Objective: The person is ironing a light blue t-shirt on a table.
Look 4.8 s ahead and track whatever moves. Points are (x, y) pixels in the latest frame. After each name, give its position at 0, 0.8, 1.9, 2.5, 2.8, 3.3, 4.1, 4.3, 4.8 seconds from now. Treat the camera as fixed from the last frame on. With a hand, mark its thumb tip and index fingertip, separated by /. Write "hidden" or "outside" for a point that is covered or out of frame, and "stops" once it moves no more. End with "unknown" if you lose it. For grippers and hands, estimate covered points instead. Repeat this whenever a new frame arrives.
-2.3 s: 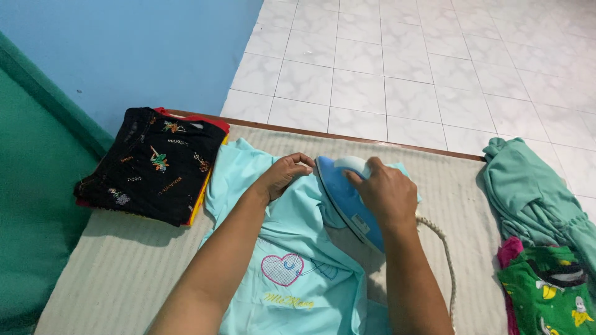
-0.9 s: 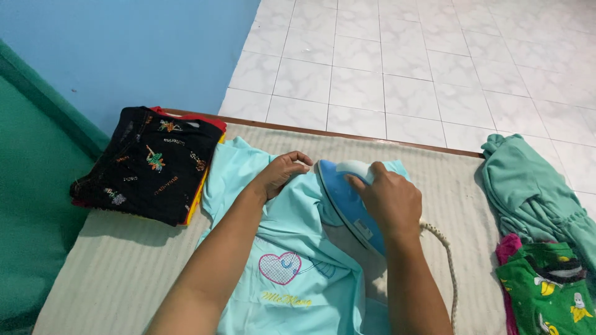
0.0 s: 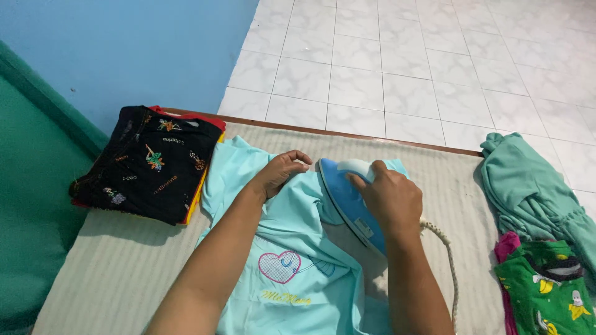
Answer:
right hand: (348, 177)/(376, 180) (348, 185)/(376, 185) (345, 170)/(372, 170) (342, 192)/(370, 189) (342, 172)/(369, 171) (341, 191)/(367, 190) (340, 187)/(367, 183) (338, 188)/(366, 185) (337, 172)/(363, 170)

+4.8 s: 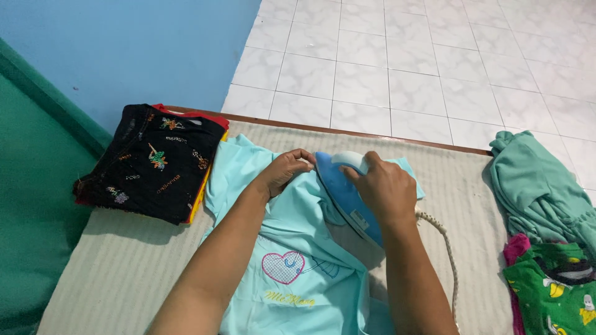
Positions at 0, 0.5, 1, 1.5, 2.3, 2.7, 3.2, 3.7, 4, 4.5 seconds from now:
blue and white clothes iron: (354, 194) (356, 204) (353, 204) (351, 196) (383, 203) (380, 192) (404, 204) (417, 211) (425, 217) (413, 210)
right hand: (342, 170)/(368, 168) (341, 184)/(368, 181) (338, 182)/(364, 177) (338, 172)/(365, 170) (376, 178)/(403, 174) (373, 166)/(399, 170) (400, 175)/(428, 179) (414, 186)/(444, 192) (423, 188)/(454, 196) (406, 185)/(432, 189)

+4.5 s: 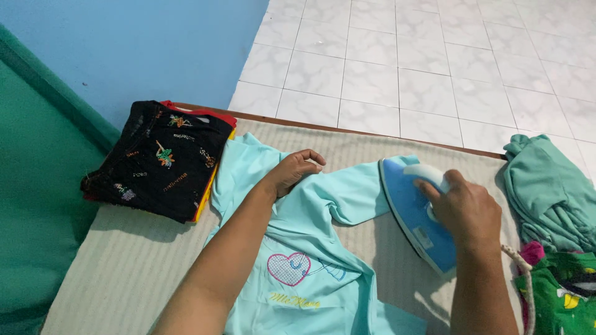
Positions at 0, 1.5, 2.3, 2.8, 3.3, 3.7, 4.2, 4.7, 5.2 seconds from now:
blue and white clothes iron: (423, 210) (369, 204) (419, 240) (454, 229) (453, 225) (440, 238) (416, 215) (430, 232) (402, 208)
left hand: (321, 169)/(323, 164) (319, 170)/(321, 162) (321, 172)/(323, 164) (307, 158)/(310, 145) (373, 205)/(378, 203) (371, 203)/(366, 198) (360, 199)/(350, 173) (348, 185)/(341, 185) (347, 181)/(344, 177)
right hand: (416, 185)/(444, 189) (358, 180)/(385, 177) (408, 216)/(437, 217) (452, 209)/(489, 205) (452, 206)/(488, 201) (433, 214)/(465, 210) (410, 186)/(440, 191) (421, 203)/(452, 212) (394, 182)/(419, 185)

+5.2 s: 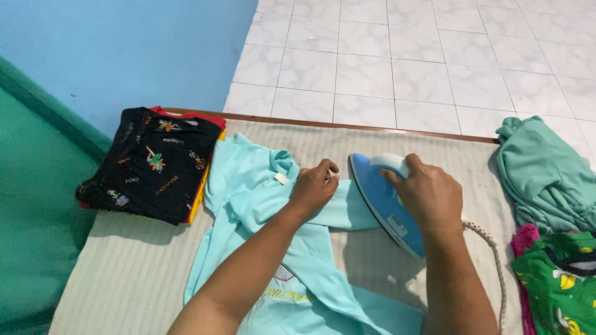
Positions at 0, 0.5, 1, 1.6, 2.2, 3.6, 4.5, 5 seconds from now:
blue and white clothes iron: (392, 199) (395, 218) (386, 218) (374, 203) (379, 214) (409, 221) (457, 220) (463, 222)
left hand: (338, 176)/(334, 171) (336, 177)/(334, 170) (335, 178)/(335, 170) (335, 178)/(334, 170) (335, 178)/(334, 169) (333, 178)/(335, 169) (394, 161)/(397, 156) (309, 186)/(302, 166)
right hand: (382, 174)/(408, 175) (385, 193)/(413, 195) (377, 197)/(404, 194) (366, 180)/(390, 177) (370, 190)/(395, 187) (405, 198)/(434, 199) (452, 191)/(485, 202) (458, 194)/(490, 203)

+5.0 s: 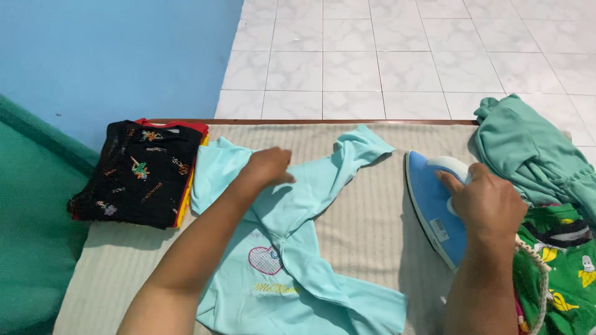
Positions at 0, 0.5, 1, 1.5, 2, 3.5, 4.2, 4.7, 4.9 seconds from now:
blue and white clothes iron: (443, 203) (453, 205) (453, 205) (453, 205) (453, 205) (361, 217) (344, 211) (334, 225) (332, 225)
light blue embroidered t-shirt: (272, 234) (273, 237) (281, 236) (274, 239) (276, 238) (276, 248) (274, 242) stops
left hand: (295, 181)/(288, 163) (332, 191)/(338, 179) (288, 194)/(287, 184) (217, 160)/(224, 152) (276, 146)/(273, 143) (294, 232)/(292, 223) (290, 230)/(286, 222) (289, 223)/(278, 220) (282, 182)/(280, 186)
right hand: (437, 176)/(470, 182) (402, 181)/(419, 158) (411, 207)/(399, 195) (410, 259)/(410, 245) (404, 216)/(408, 198) (361, 200)/(381, 181) (334, 192)/(363, 186) (324, 210)/(352, 206) (321, 206)/(350, 204)

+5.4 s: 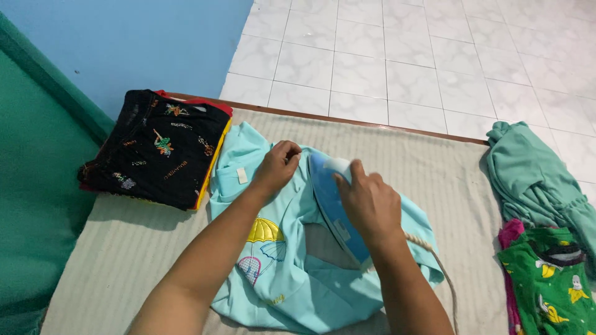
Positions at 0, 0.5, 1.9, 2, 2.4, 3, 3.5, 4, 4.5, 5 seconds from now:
blue and white clothes iron: (341, 204) (340, 204) (341, 214) (345, 223) (339, 193) (370, 221) (374, 205) (385, 206) (380, 213) (371, 197)
right hand: (336, 178)/(356, 167) (336, 178)/(359, 171) (338, 187)/(359, 183) (340, 197)/(362, 191) (335, 164)/(355, 162) (368, 191)/(390, 189) (374, 174)/(392, 174) (388, 175)/(409, 176) (380, 183)/(398, 183) (370, 167)/(386, 167)

